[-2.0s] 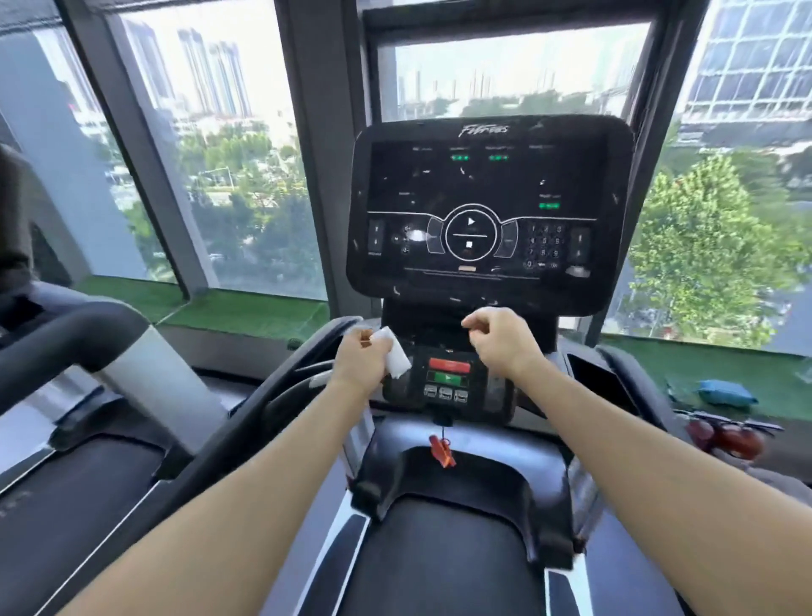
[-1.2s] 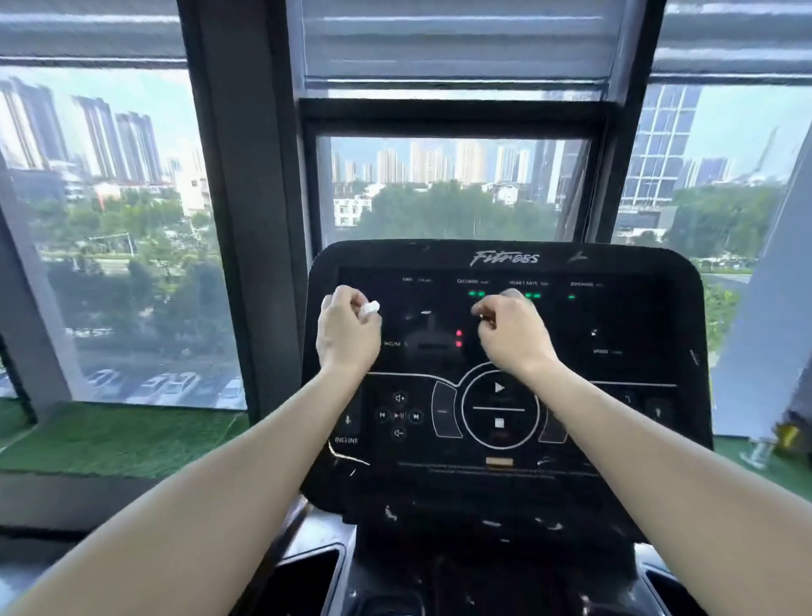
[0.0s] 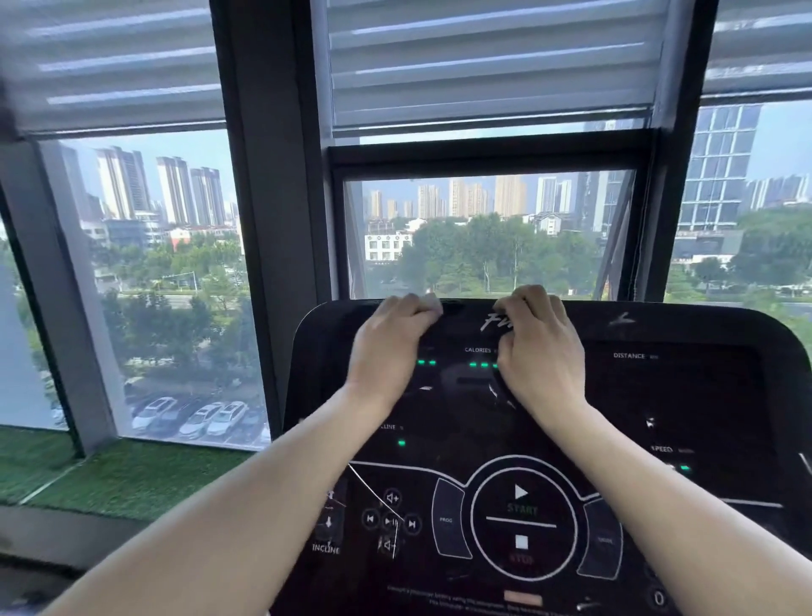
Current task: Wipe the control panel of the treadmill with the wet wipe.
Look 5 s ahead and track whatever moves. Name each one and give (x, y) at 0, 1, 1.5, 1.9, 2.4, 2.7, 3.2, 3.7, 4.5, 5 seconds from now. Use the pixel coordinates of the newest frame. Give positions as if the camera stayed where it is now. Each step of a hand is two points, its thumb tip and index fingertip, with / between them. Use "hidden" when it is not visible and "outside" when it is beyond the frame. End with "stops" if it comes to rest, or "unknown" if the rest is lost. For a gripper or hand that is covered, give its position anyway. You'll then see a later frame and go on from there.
white wet wipe: (431, 305) (429, 311) (369, 321) (316, 374) (302, 387) (309, 341) (293, 381) (364, 325) (365, 332) (434, 351)
left hand: (424, 319)/(436, 309) (425, 322)/(438, 314) (359, 346)/(373, 325) (298, 406)/(320, 368) (287, 422)/(304, 386) (300, 356)/(312, 343) (286, 402)/(298, 380) (366, 337)/(381, 333) (348, 367)/(372, 325) (422, 373)/(438, 345)
right hand: (520, 338)/(504, 315) (495, 344)/(484, 314) (436, 356)/(428, 317) (428, 363)/(424, 332) (442, 380)/(428, 337) (437, 367)/(426, 332) (439, 374)/(428, 343) (468, 363)/(458, 330) (520, 388)/(513, 342) (537, 404)/(528, 355)

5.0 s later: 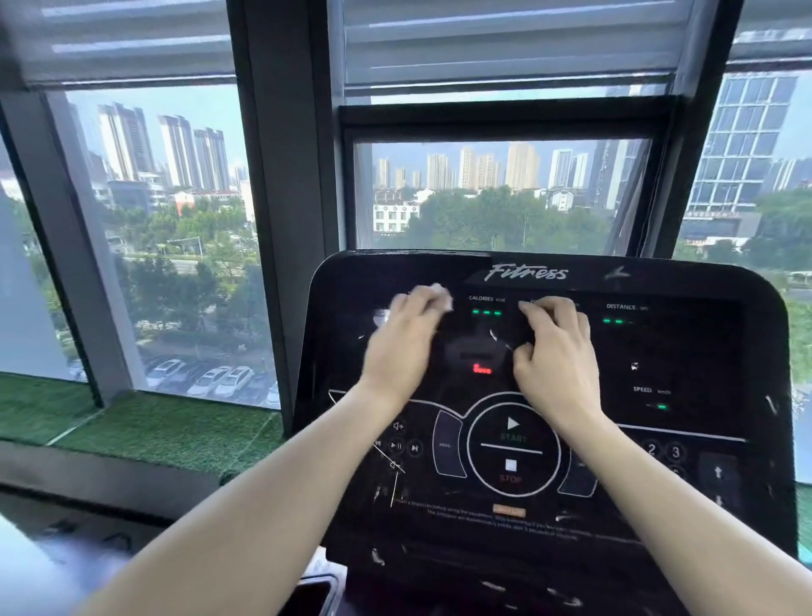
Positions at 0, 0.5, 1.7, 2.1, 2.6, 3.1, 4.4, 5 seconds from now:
white wet wipe: (440, 297) (477, 325) (393, 292) (382, 291) (351, 303) (348, 317) (395, 302) (437, 291)
left hand: (428, 316)/(445, 293) (449, 346)/(473, 321) (373, 329)/(396, 284) (363, 318)/(383, 291) (330, 343)/(351, 298) (329, 364)/(348, 312) (377, 340)/(396, 297) (414, 335)/(439, 290)
right hand: (533, 347)/(528, 304) (532, 352)/(526, 307) (533, 357)/(526, 310) (517, 362)/(510, 317) (514, 361)/(506, 316) (513, 363)/(506, 318) (557, 367)/(550, 319) (587, 361)/(579, 314)

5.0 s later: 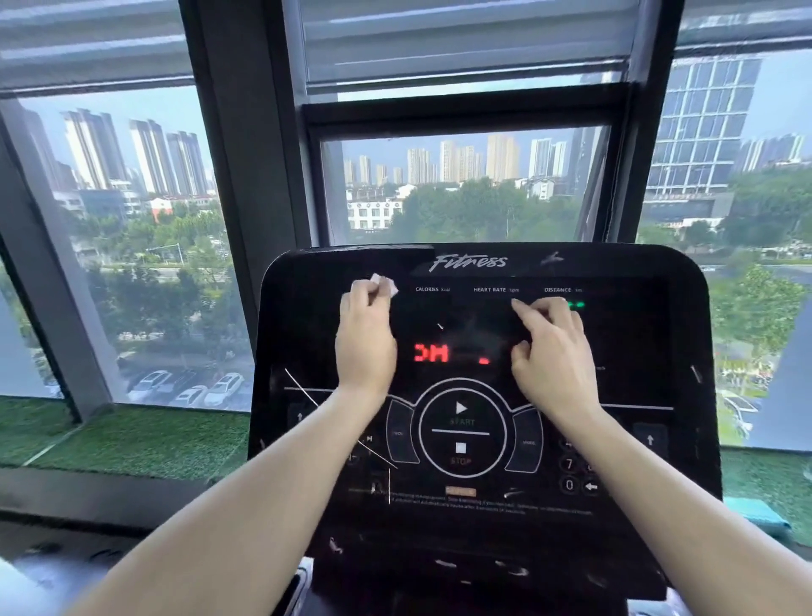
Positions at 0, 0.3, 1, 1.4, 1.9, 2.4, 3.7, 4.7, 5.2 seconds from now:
white wet wipe: (384, 285) (439, 310) (467, 338) (383, 287) (398, 243) (430, 245) (574, 262) (628, 260) (677, 260)
left hand: (363, 329)/(386, 284) (417, 337)/(441, 309) (443, 393)/(468, 345) (377, 328)/(380, 279) (388, 283)/(410, 237) (411, 281)/(435, 240) (547, 298)/(575, 254) (606, 291)/(634, 253) (667, 277)/(680, 248)
right hand: (528, 344)/(520, 299) (531, 343)/(520, 300) (536, 342)/(524, 298) (539, 344)/(523, 303) (539, 333)/(522, 289) (543, 324)/(527, 282) (654, 333)/(638, 284) (676, 327)/(666, 286) (685, 338)/(698, 295)

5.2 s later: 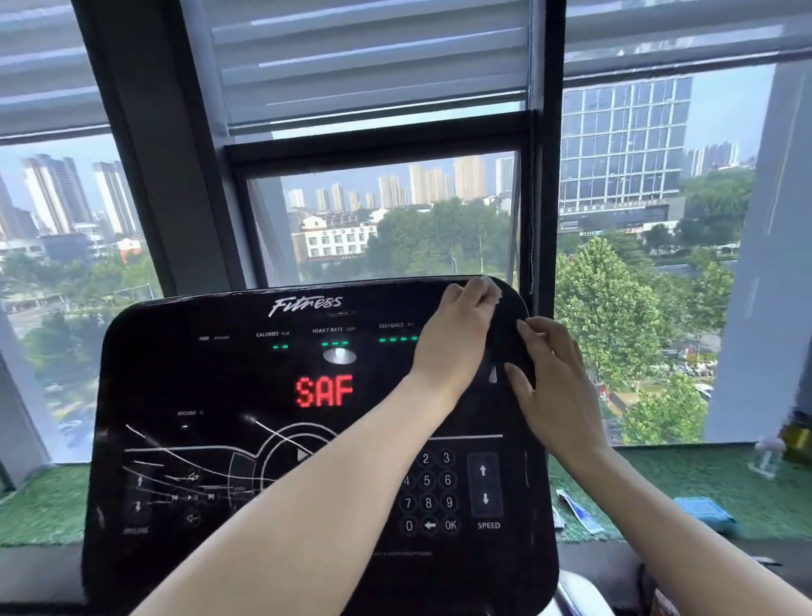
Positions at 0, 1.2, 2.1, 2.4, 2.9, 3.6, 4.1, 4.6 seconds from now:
white wet wipe: (491, 290) (506, 347) (511, 368) (481, 348) (460, 361) (464, 341) (448, 337) (357, 334)
left hand: (481, 307)/(495, 278) (492, 361)/(514, 346) (467, 391)/(513, 365) (451, 382)/(491, 342) (391, 369)/(412, 338) (281, 426)/(287, 373) (266, 430)/(271, 381) (241, 433)/(247, 386)
right hand: (510, 364)/(520, 320) (530, 404)/(531, 365) (526, 407)/(532, 377) (535, 399)/(533, 370) (466, 365)/(467, 332) (476, 343)/(464, 327) (455, 347)/(444, 341) (370, 358)/(356, 345)

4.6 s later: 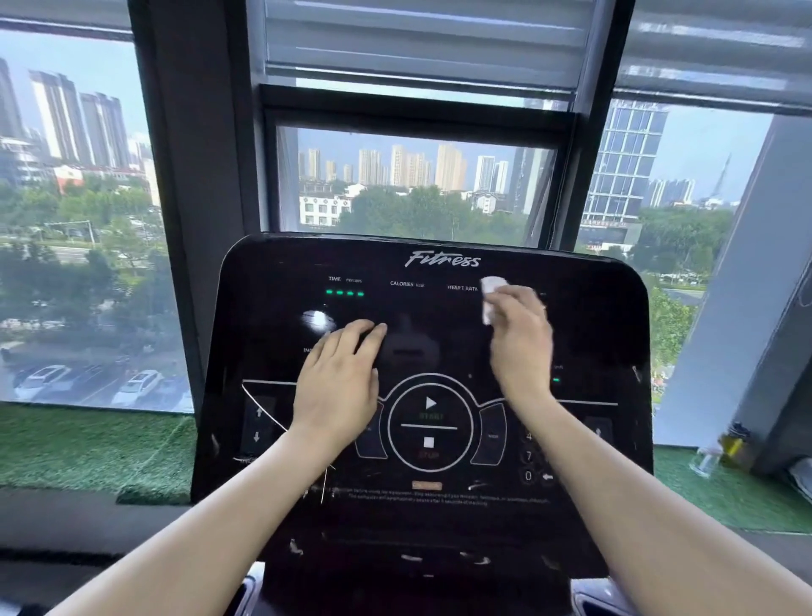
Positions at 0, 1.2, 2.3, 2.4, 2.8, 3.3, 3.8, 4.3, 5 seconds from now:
white wet wipe: (491, 296) (591, 320) (507, 386) (518, 367) (561, 385) (598, 398) (631, 389) (633, 373) (632, 434)
left hand: (367, 377)/(376, 332) (433, 406)/(447, 364) (455, 426)/(474, 380) (455, 427)/(473, 381) (465, 438)/(483, 389) (504, 444)/(526, 398) (527, 447)/(550, 404) (531, 452)/(557, 409) (527, 463)/(555, 420)
right hand: (502, 320)/(487, 306) (609, 350)/(589, 328) (524, 418)/(503, 388) (538, 390)/(516, 367) (569, 408)/(553, 388) (587, 412)/(575, 415) (634, 400)/(622, 396) (638, 393)/(628, 369) (639, 449)/(626, 426)

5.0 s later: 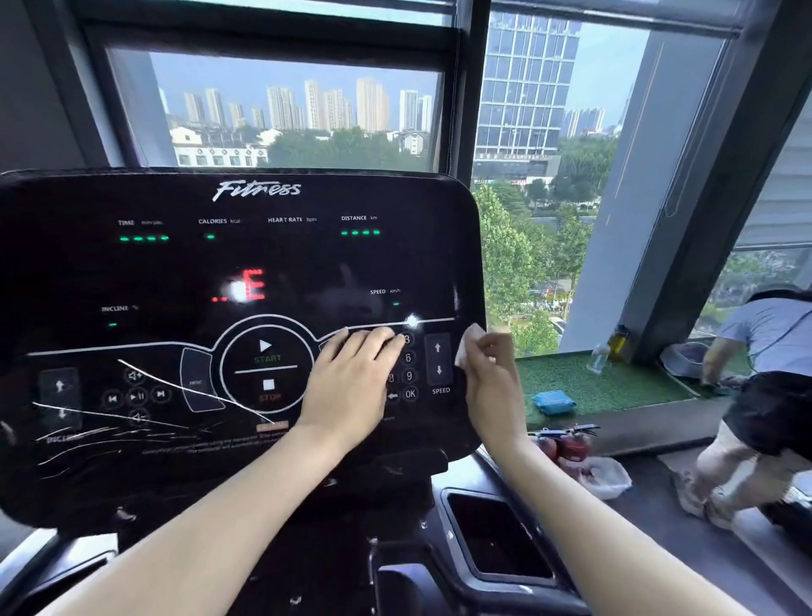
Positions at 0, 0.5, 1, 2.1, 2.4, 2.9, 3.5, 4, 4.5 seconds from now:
white wet wipe: (469, 344) (367, 315) (319, 321) (215, 326) (304, 257) (272, 252) (229, 310) (271, 340) (430, 252)
left hand: (373, 388)/(397, 343) (309, 377)/(328, 331) (273, 386)/(293, 333) (180, 389)/(194, 344) (147, 401)/(156, 354) (128, 413)/(138, 357) (130, 413)/(136, 358) (258, 345)/(277, 349) (282, 321)/(289, 313)
right hand: (474, 356)/(466, 338) (373, 344)/(359, 325) (336, 350)/(315, 320) (242, 351)/(211, 328) (317, 300)/(295, 251) (291, 290)/(267, 249) (267, 346)/(230, 315) (283, 345)/(267, 322) (445, 269)/(433, 248)

